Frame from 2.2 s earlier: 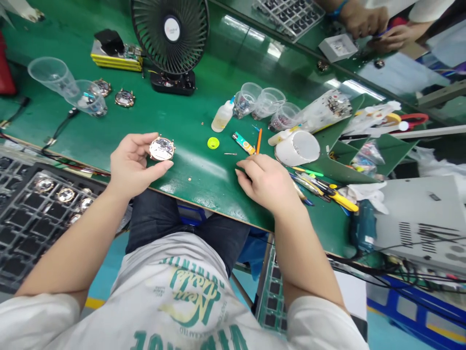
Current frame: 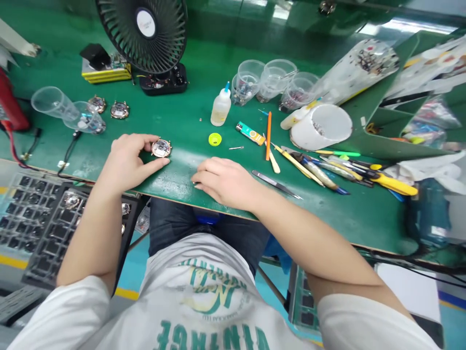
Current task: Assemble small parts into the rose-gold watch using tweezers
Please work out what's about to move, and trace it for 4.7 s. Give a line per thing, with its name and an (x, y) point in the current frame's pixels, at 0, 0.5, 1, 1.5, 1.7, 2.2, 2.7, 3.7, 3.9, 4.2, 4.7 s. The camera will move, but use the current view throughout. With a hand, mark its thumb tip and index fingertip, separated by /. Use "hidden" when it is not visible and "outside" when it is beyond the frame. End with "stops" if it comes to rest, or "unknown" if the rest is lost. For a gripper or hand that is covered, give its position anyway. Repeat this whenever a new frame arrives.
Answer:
tiny rose-gold watch part: (194, 184) (214, 166) (250, 135) (252, 134) (252, 135) (252, 135) (252, 137) stops
left hand: (167, 161)/(159, 141) (185, 125)/(180, 109) (243, 143)/(246, 139) (250, 140)/(246, 138) (251, 141)/(246, 137) (250, 143)/(245, 137) (248, 143)/(246, 138) stops
right hand: (196, 183)/(193, 180) (217, 160)/(218, 165) (253, 131)/(248, 143) (262, 146)/(260, 130) (260, 148)/(262, 126) (260, 153)/(262, 127) (258, 152)/(256, 133) (262, 155)/(257, 135) (264, 155)/(257, 135) (261, 154)/(255, 134) (254, 155)/(253, 135)

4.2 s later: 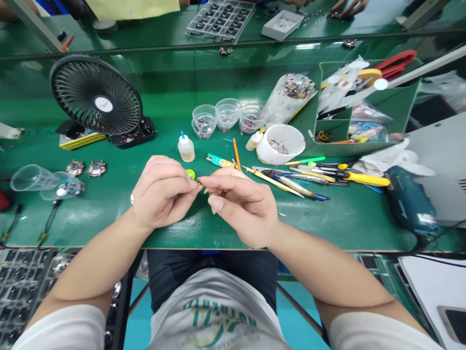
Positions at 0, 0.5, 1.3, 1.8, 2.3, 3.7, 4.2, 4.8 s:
tiny rose-gold watch part: (199, 184) (201, 184) (201, 184) (200, 185) (201, 184) (202, 173) (182, 182) hidden
left hand: (198, 183)/(193, 186) (199, 184)/(195, 189) (199, 187)/(195, 188) (199, 187)/(195, 188) (198, 188)/(196, 187) (201, 177)/(195, 177) (5, 215)/outside (94, 229)/(95, 223)
right hand: (209, 199)/(196, 185) (209, 197)/(196, 185) (212, 196)/(198, 184) (212, 197)/(200, 185) (210, 198)/(199, 185) (199, 173)/(203, 175) (178, 185)/(181, 181) (147, 181)/(152, 172)

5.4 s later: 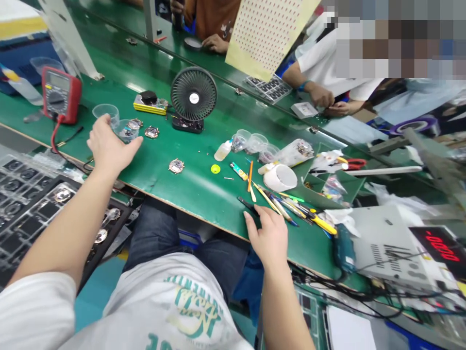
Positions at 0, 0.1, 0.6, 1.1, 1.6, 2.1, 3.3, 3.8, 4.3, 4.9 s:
clear plastic cup of small parts: (127, 131) (128, 130) (152, 169) (208, 215) (209, 216) (209, 217) (210, 215) (211, 216) (209, 217) (138, 158)
black tweezers: (250, 207) (251, 212) (247, 210) (261, 224) (235, 223) (232, 220) (230, 221) (252, 213) stops
tiny rose-gold watch part: hidden hidden hidden hidden hidden hidden hidden (221, 212) (237, 207) (236, 208)
left hand: (140, 141)/(108, 118) (142, 140)/(111, 117) (166, 182)/(144, 150) (210, 224)/(209, 196) (212, 223)/(212, 201) (212, 225)/(211, 201) (213, 223)/(210, 200) (212, 223)/(210, 200) (213, 222)/(210, 203) (156, 169)/(141, 145)
right hand: (248, 212)/(250, 206) (250, 214)/(250, 209) (249, 213)/(250, 212) (249, 220)/(247, 216) (227, 219)/(228, 216) (221, 218)/(222, 214) (218, 217)/(218, 214) (239, 208)/(246, 208) (247, 199)/(251, 211) (254, 205)/(252, 211)

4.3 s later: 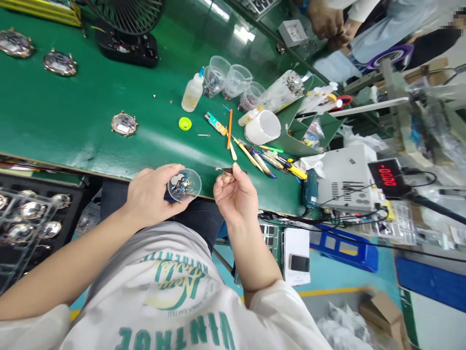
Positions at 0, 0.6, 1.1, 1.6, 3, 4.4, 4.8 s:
clear plastic cup of small parts: (184, 185) (38, 113) stops
black tweezers: (232, 170) (234, 171) (212, 180) (211, 183) (239, 164) hidden hidden
orange applicator stick: (229, 128) (229, 128) (229, 128) (229, 128) (229, 128) (235, 107) (217, 112)
tiny rose-gold watch part: (216, 169) (215, 170) (188, 186) (186, 190) (224, 89) (206, 82) (205, 75)
left hand: (189, 191)/(182, 169) (77, 129)/(12, 78) (186, 193)/(184, 175) (178, 194)/(186, 189) (219, 91)/(223, 89) (203, 88)/(205, 79) (200, 85)/(205, 73)
right hand: (229, 157)/(234, 171) (237, 164)/(235, 170) (216, 174)/(213, 175) (211, 177)/(211, 179) (236, 164)/(239, 161) (219, 99)/(206, 115) (197, 110)/(195, 112)

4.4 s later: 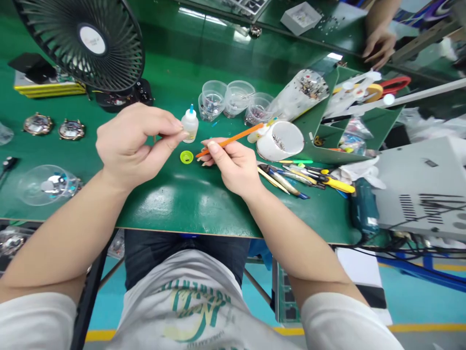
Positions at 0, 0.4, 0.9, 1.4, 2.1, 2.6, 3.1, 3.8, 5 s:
orange applicator stick: (230, 140) (214, 144) (214, 146) (215, 146) (264, 139) (262, 143) (266, 146) (266, 147) (277, 148)
tiny rose-gold watch part: (186, 132) (183, 127) (180, 124) (181, 125) (218, 168) stops
left hand: (185, 136)/(182, 133) (183, 134)/(180, 128) (182, 131)/(178, 131) (182, 131)/(177, 129) (213, 172)/(213, 171) stops
right hand: (207, 143)/(200, 152) (191, 148)/(190, 149) (191, 149)/(190, 152) (193, 149)/(192, 154) (273, 119)/(250, 135) (265, 126)/(249, 142) (270, 133)/(255, 145) (266, 136)/(251, 147) (272, 140)/(256, 149)

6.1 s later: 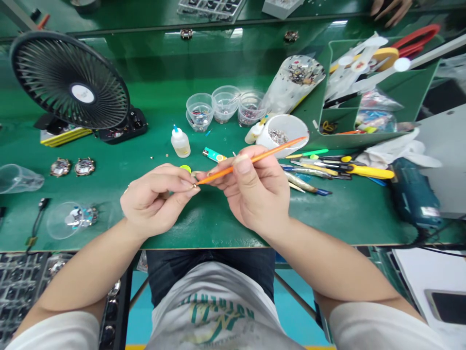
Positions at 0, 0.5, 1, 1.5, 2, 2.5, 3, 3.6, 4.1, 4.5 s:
orange applicator stick: (251, 160) (247, 160) (247, 160) (249, 161) (251, 161) (227, 152) (202, 164) (200, 168) (209, 166) (229, 146)
tiny rose-gold watch part: (195, 186) (197, 187) (196, 188) (196, 188) (196, 187) (157, 156) (145, 152) (154, 155) (172, 162) (173, 165)
left hand: (196, 188)/(189, 188) (195, 191)/(192, 193) (195, 191)/(192, 193) (195, 190)/(190, 192) (195, 190)/(191, 190) (166, 158)/(152, 160) (149, 152)/(142, 151) (155, 156)/(140, 148) (175, 171)/(162, 165) (172, 169)/(165, 166)
right hand: (237, 152)/(238, 160) (233, 157)/(234, 160) (230, 160)/(234, 161) (232, 161)/(236, 162) (233, 163)/(235, 163) (199, 153)/(208, 154) (185, 169)/(185, 172) (187, 172)/(186, 174) (186, 171)/(196, 176) (214, 140)/(218, 147)

